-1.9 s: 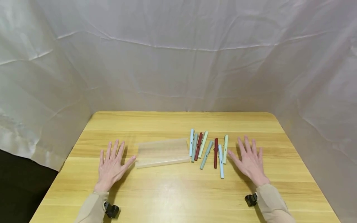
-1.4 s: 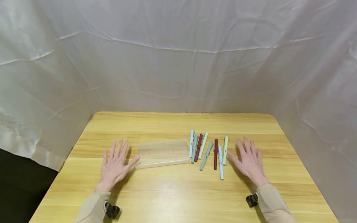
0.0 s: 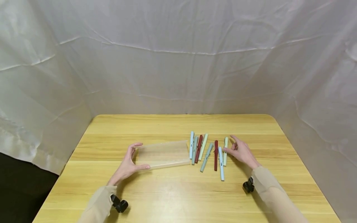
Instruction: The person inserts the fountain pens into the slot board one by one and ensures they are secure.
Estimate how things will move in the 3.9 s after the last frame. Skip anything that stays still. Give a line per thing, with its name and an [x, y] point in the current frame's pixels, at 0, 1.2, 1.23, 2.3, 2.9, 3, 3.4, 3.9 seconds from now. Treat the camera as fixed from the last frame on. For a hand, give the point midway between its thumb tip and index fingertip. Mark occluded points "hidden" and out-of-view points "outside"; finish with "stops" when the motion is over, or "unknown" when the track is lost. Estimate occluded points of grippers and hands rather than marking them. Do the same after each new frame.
pale green fountain pen: [226, 152] [227, 153] [227, 153] [227, 149] [218, 146] [216, 146] [208, 146] [199, 144]
right hand: [228, 142] [227, 143] [227, 143] [228, 137] [221, 135] [220, 135] [211, 135] [202, 135]

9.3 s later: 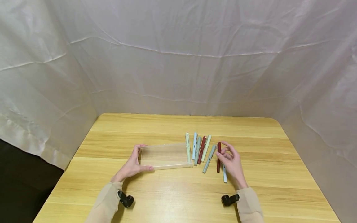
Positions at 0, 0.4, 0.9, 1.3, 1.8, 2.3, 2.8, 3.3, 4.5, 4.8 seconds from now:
light blue fountain pen: [224, 168] [224, 168] [224, 168] [224, 165] [224, 165] [223, 166] [224, 166] [224, 166] [219, 159] [216, 157]

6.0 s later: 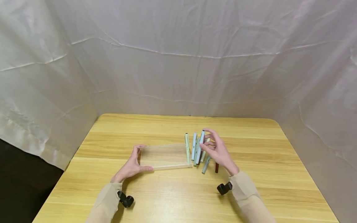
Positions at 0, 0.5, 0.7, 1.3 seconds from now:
light blue fountain pen: hidden [194, 145] [191, 145] [185, 145]

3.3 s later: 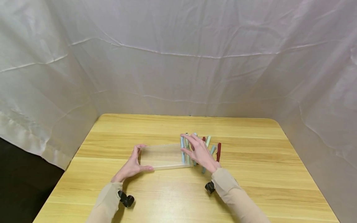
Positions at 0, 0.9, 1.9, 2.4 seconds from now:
right hand: [182, 142] [182, 141] [186, 140] [198, 141]

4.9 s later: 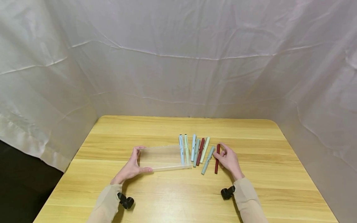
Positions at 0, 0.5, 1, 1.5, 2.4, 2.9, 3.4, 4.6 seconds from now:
dark red fountain pen: [217, 159] [217, 159] [218, 160] [218, 161] [219, 160] [217, 157] [215, 154] [202, 149]
right hand: [218, 147] [218, 148] [218, 149] [219, 150] [221, 149] [221, 146] [219, 142] [206, 138]

